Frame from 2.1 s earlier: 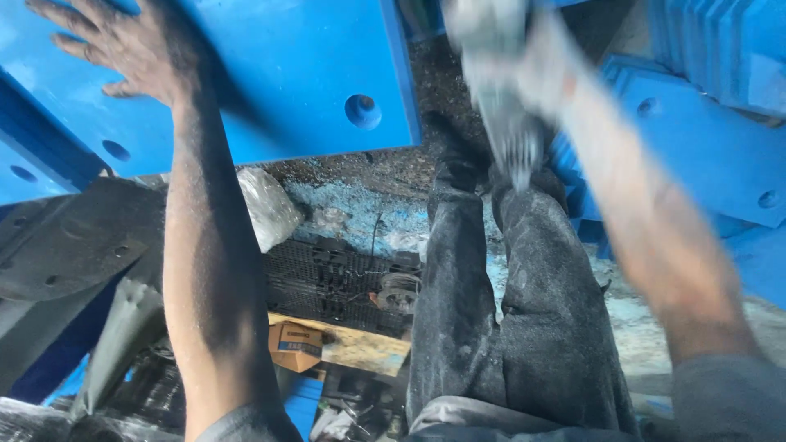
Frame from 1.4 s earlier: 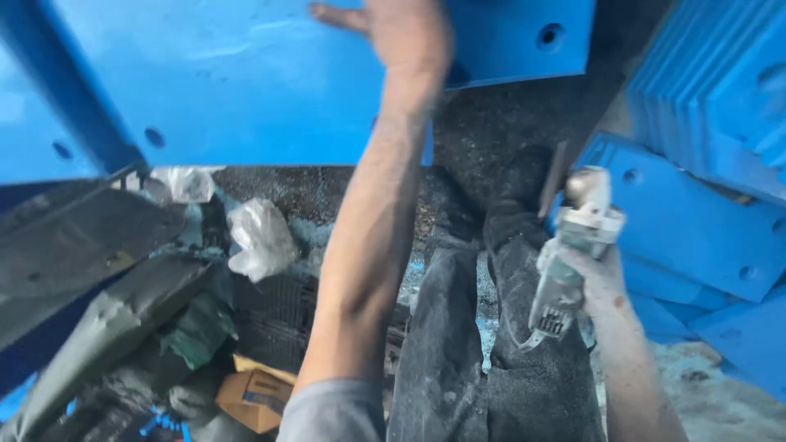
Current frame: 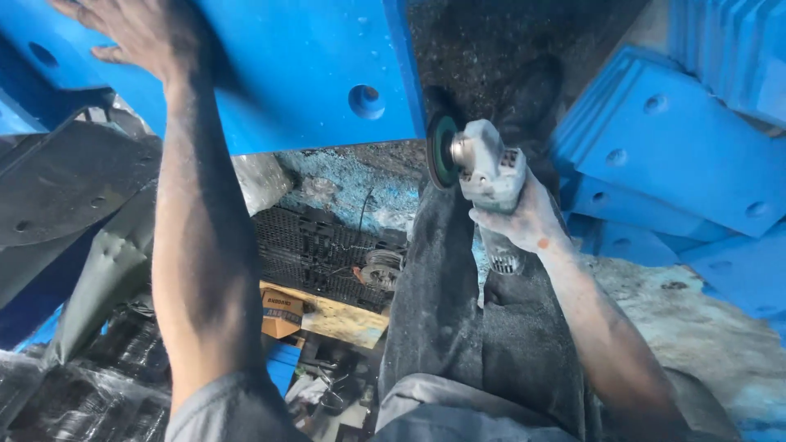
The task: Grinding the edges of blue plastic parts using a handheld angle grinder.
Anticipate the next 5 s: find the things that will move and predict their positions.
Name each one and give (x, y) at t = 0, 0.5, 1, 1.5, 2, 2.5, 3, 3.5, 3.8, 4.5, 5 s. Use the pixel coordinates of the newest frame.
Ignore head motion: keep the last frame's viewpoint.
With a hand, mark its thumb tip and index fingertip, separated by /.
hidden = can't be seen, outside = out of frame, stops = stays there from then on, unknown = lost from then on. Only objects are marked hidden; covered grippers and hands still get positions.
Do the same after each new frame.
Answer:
grey angle grinder: (491, 187) (491, 182) outside outside outside (488, 202) (602, 211) (647, 203) (663, 194) (672, 177) (674, 159)
blue plastic plate with holes: (264, 68) (256, 69) outside outside outside (239, 34) outside outside outside outside outside
left hand: outside outside outside outside outside outside outside/(61, 5) outside outside outside (125, 86)/(66, 77)
right hand: (476, 218)/(493, 161) (480, 214)/(489, 162) outside outside outside (469, 220)/(479, 177) (585, 229)/(592, 181) (638, 214)/(628, 175) (651, 217)/(643, 173) (667, 195)/(656, 156) (685, 175)/(649, 153)

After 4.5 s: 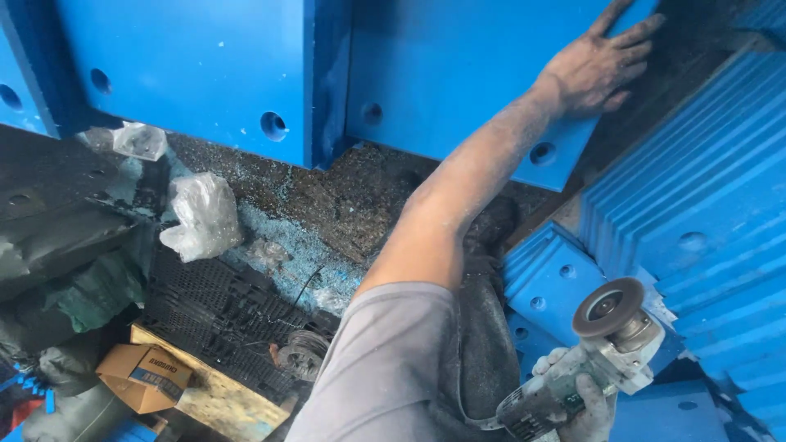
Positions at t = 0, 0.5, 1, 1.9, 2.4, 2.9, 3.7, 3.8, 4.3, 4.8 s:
grey angle grinder: (589, 366) (589, 347) (549, 346) (534, 353) (453, 310) (444, 327) (445, 251) (447, 244) (461, 216) (472, 192)
blue plastic plate with holes: (485, 68) (462, 123) stops
blue plastic plate with holes: (184, 61) (184, 61) (217, 98) (265, 150) (293, 176) (315, 198) (314, 185) (315, 187) (312, 175) (304, 154)
left hand: (619, 94)/(629, 65) (190, 141)/(150, 123) unknown
right hand: (586, 380)/(580, 344) (596, 362)/(573, 336) (557, 363)/(540, 343) (524, 370)/(527, 335) (438, 344)/(459, 292) (429, 352)/(445, 303) (428, 284)/(450, 244) (426, 276)/(444, 241) (438, 249)/(445, 219) (449, 204)/(457, 181)

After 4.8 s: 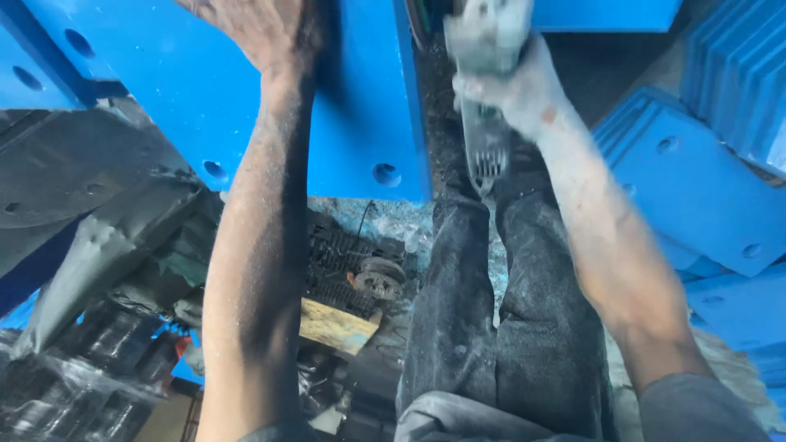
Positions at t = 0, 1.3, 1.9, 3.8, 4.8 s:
grey angle grinder: (485, 64) (468, 98) (470, 63) (547, 200) (504, 188)
blue plastic plate with holes: (264, 80) (196, 19) outside (189, 63) (246, 67)
left hand: outside outside outside (338, 1)/outside outside
right hand: (457, 88)/(464, 55) (449, 139)/(465, 64) (447, 107)/(464, 25) (529, 215)/(534, 178) (492, 220)/(507, 158)

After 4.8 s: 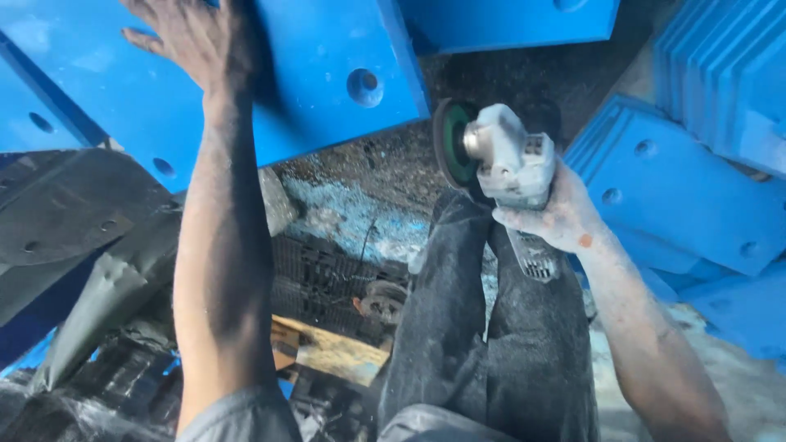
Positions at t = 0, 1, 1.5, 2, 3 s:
grey angle grinder: (513, 178) outside (467, 1) outside (507, 128)
blue plastic plate with holes: (252, 74) (220, 24) outside outside outside
right hand: (501, 211)/(514, 147) outside (448, 45)/outside outside (484, 153)/(489, 100)

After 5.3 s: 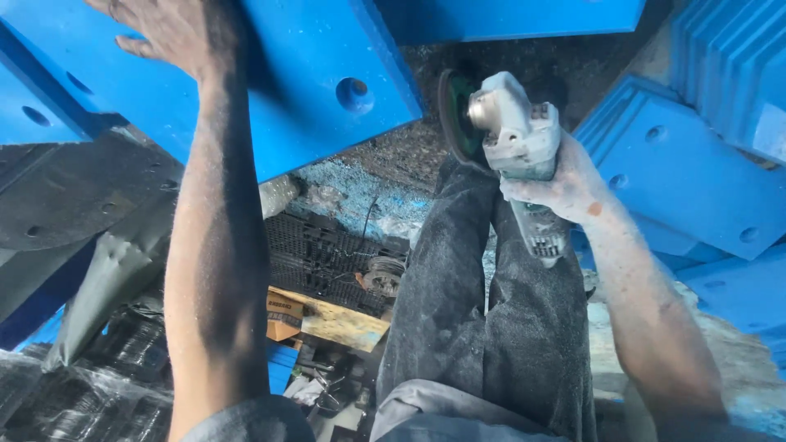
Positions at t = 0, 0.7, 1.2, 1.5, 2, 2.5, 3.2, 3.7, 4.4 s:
grey angle grinder: (518, 157) outside (508, 190) (540, 185) (530, 154) (474, 142) (481, 169) (619, 171) (643, 186)
blue plastic plate with holes: (252, 61) outside (238, 21) (214, 22) outside outside outside (251, 10) outside
left hand: outside outside outside outside outside outside outside outside (350, 129)/(363, 98)
right hand: (509, 189)/(516, 125) outside (497, 216)/(504, 158) (529, 206)/(541, 151) (518, 185)/(527, 135) (459, 171)/(478, 117) (471, 176)/(475, 129) (598, 187)/(593, 153) (630, 213)/(630, 177)

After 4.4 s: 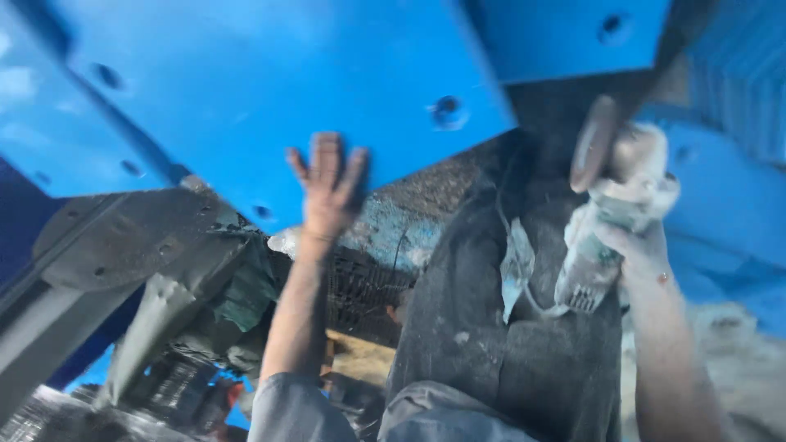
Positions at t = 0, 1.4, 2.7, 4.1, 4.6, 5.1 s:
grey angle grinder: (614, 211) (429, 5) (469, 224) (663, 237) (659, 224) (643, 230)
blue plastic plate with holes: (289, 80) (233, 84) (263, 108) (387, 9) outside outside
left hand: (362, 174)/(370, 148) (255, 45)/(185, 21) (257, 41)/(202, 31) outside outside unknown
right hand: (604, 235)/(604, 204) outside (459, 240)/(461, 202) (656, 251)/(636, 224) (652, 242)/(638, 215) (640, 247)/(628, 217)

